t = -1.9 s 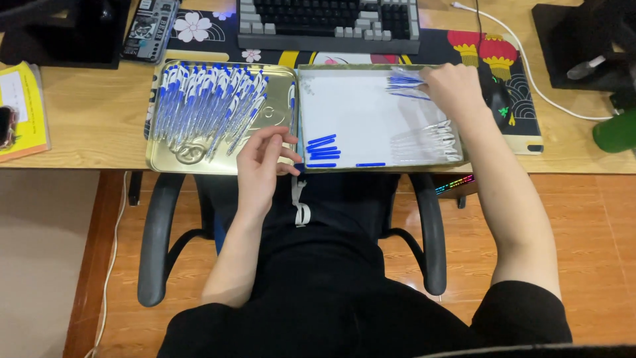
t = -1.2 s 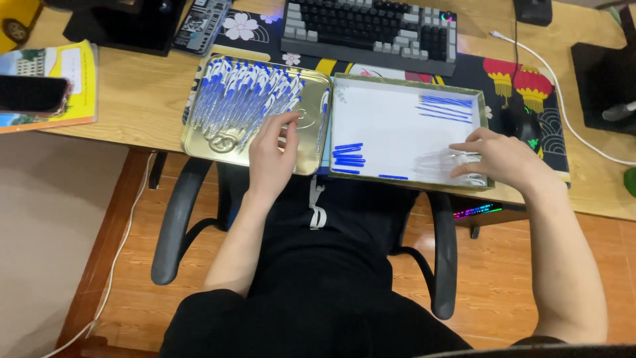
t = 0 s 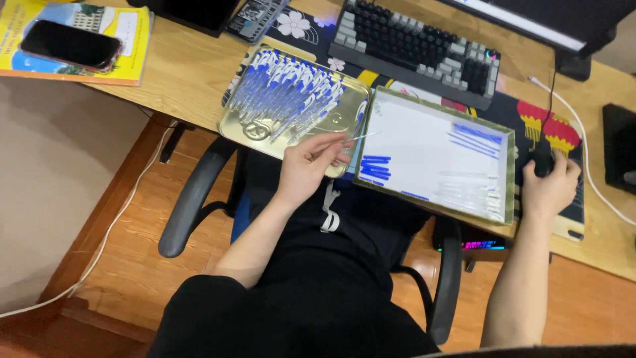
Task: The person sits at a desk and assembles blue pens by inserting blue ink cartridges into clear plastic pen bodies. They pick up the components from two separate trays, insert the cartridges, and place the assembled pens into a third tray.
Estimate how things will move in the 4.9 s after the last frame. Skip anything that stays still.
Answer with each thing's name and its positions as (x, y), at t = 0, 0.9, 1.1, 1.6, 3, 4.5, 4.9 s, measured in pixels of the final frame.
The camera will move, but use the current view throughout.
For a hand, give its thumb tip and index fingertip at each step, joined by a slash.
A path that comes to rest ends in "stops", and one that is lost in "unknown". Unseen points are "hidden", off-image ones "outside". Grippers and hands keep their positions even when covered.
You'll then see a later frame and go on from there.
black computer mouse: (542, 159) (545, 170) (544, 170) (545, 169) (548, 170) (553, 176) (553, 176)
thin metal rod tool: (356, 138) (354, 143) (349, 136) (338, 143) (343, 143) hidden (552, 162)
clear pen body with white clip: hidden hidden hidden hidden (318, 113) (318, 122) (344, 121)
left hand: (342, 147)/(347, 136) (339, 143)/(341, 143) (330, 136)/(333, 137) (321, 139)/(321, 144) (327, 141)/(330, 142) (324, 125)/(321, 118) (337, 131)/(348, 115)
right hand: (535, 163)/(555, 150) (532, 171)/(557, 161) (532, 171)/(557, 160) (533, 169)/(558, 159) (530, 166)/(561, 163) (567, 167)/(559, 160) (549, 156)/(536, 146)

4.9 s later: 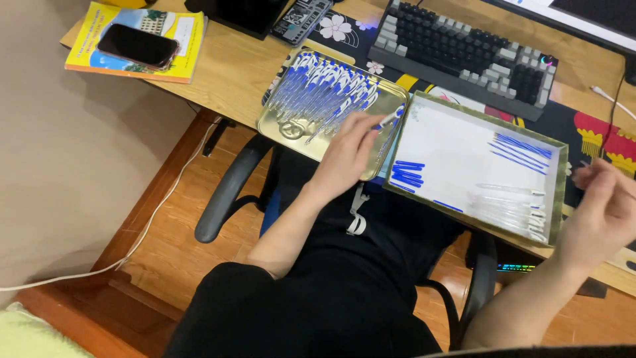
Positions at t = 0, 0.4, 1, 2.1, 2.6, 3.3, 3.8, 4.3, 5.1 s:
thin metal rod tool: (613, 180) (509, 204) (474, 201) (469, 194) (459, 200) hidden hidden hidden hidden
clear pen body with white clip: (382, 124) (435, 164) (448, 164) (441, 163) (431, 162) (440, 172) (449, 187) (454, 199) (389, 147)
blue pen plunger: hidden hidden hidden hidden hidden hidden (453, 184) (463, 198) (455, 169)
left hand: (374, 133)/(386, 118) (434, 162)/(447, 150) (445, 167)/(448, 152) (439, 161)/(443, 151) (434, 159)/(434, 151) (434, 162)/(434, 151) (449, 187)/(455, 185) (454, 198)/(462, 205) (391, 141)/(400, 149)
right hand: (611, 174)/(595, 162) (496, 189)/(483, 184) (459, 185)/(455, 176) (457, 176)/(455, 172) (444, 178)/(440, 176) (459, 176)/(449, 171) (453, 189)/(449, 174) (475, 193)/(467, 192) (457, 160)/(456, 155)

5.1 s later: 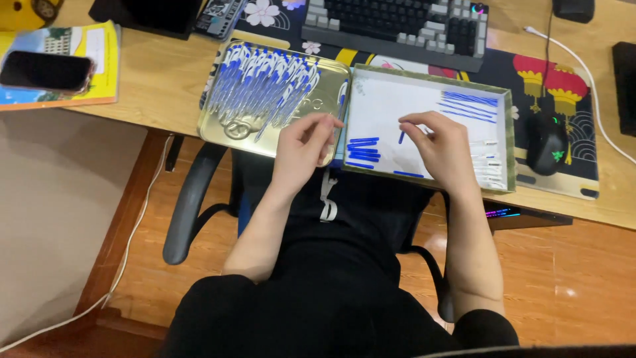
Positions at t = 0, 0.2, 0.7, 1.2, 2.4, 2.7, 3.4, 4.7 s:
clear pen body with white clip: (330, 127) (315, 125) (367, 90) (404, 74) (467, 14) (380, 42) (369, 47) (475, 139)
blue ink cartridge: hidden hidden hidden hidden (362, 86) (336, 68) (331, 71) (470, 107)
blue pen plunger: (402, 135) (365, 137) stops
left hand: (330, 121)/(342, 127) (330, 117)/(341, 117) (320, 108)/(327, 97) (372, 124)/(375, 110) (346, 114)/(353, 108) (328, 104)/(330, 95) (340, 107)/(340, 98) (295, 104)/(302, 94)
right hand: (402, 126)/(400, 122) (365, 117)/(362, 112) (373, 115)/(363, 113) (387, 92)/(380, 94) (415, 32)/(406, 44) (368, 70)/(370, 85) (349, 80)/(345, 75) (491, 172)/(482, 165)

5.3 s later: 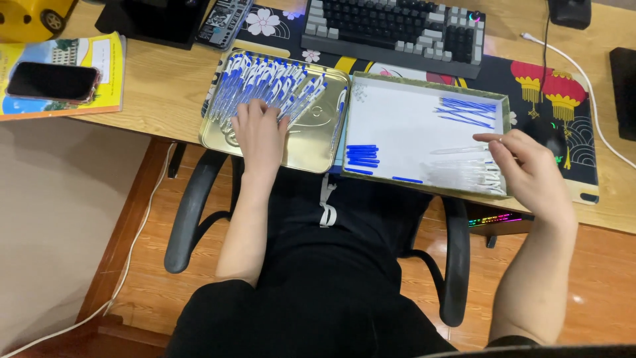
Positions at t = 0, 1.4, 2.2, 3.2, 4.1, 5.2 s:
clear pen body with white clip: hidden (367, 156) (383, 149) (395, 169) (321, 146) (380, 85)
blue pen plunger: hidden hidden hidden (402, 167) (360, 153) hidden
left hand: (287, 117)/(278, 114) (382, 153)/(394, 133) (384, 151)/(380, 134) (402, 176)/(399, 158) (298, 116)/(296, 116) (369, 144)/(367, 131)
right hand: (495, 144)/(477, 138) (432, 167)/(410, 165) (414, 166)/(405, 157) (404, 171)/(403, 152) (357, 165)/(356, 162) (389, 102)/(387, 96)

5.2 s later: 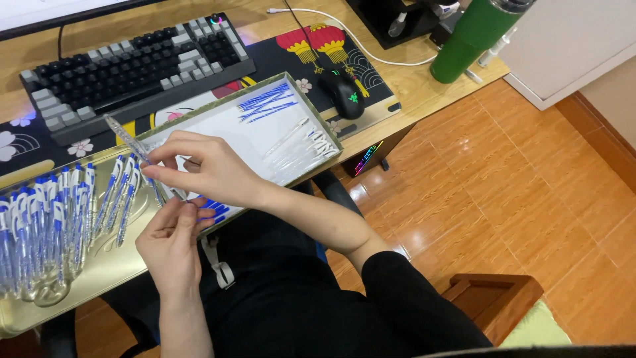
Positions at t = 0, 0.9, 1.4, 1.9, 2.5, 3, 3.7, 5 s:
clear pen body with white clip: (142, 154) (155, 89) (147, 106) (148, 162) (272, 92) (286, 110) (297, 126) hidden
blue ink cartridge: hidden (137, 179) (89, 185) (133, 191) (270, 104) hidden hidden hidden
left hand: (190, 204)/(182, 192) (145, 213)/(142, 203) (117, 221)/(112, 211) (170, 194)/(171, 183) (140, 205)/(142, 196) (122, 206)/(117, 202) (122, 204)/(115, 199) (154, 217)/(132, 201)
right hand: (150, 173)/(148, 166) (135, 121)/(135, 114) (157, 130)/(161, 126) (153, 191)/(141, 189) (283, 103)/(285, 96) (296, 118)/(293, 114) (287, 127)/(286, 122) (227, 191)/(214, 200)

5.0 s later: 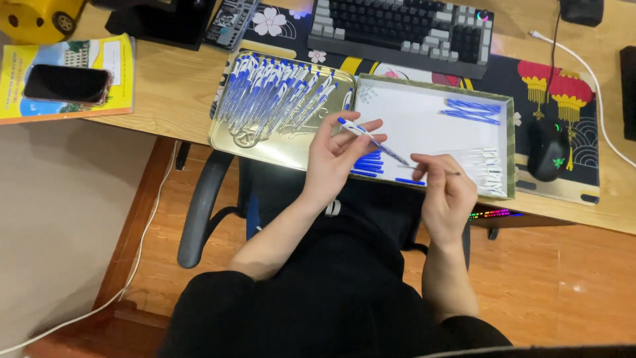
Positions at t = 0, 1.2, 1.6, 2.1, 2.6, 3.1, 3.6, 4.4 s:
thin metal rod tool: (437, 171) (395, 195) hidden hidden hidden hidden hidden hidden
clear pen body with white clip: (375, 141) (367, 159) (374, 175) (336, 158) (330, 153) (395, 161) (439, 153) (459, 63)
left hand: (365, 139)/(357, 117) (369, 158)/(372, 147) (380, 178)/(382, 163) (346, 157)/(350, 146) (328, 143)/(330, 129) (354, 144)/(359, 133) (393, 181)/(402, 170) (358, 167)/(363, 157)
right hand: (432, 159)/(411, 158) (381, 181)/(376, 171) (388, 174)/(387, 159) (395, 148)/(396, 145) (385, 158)/(384, 151) (380, 185)/(387, 164) (420, 157)/(416, 154) (426, 79)/(419, 85)

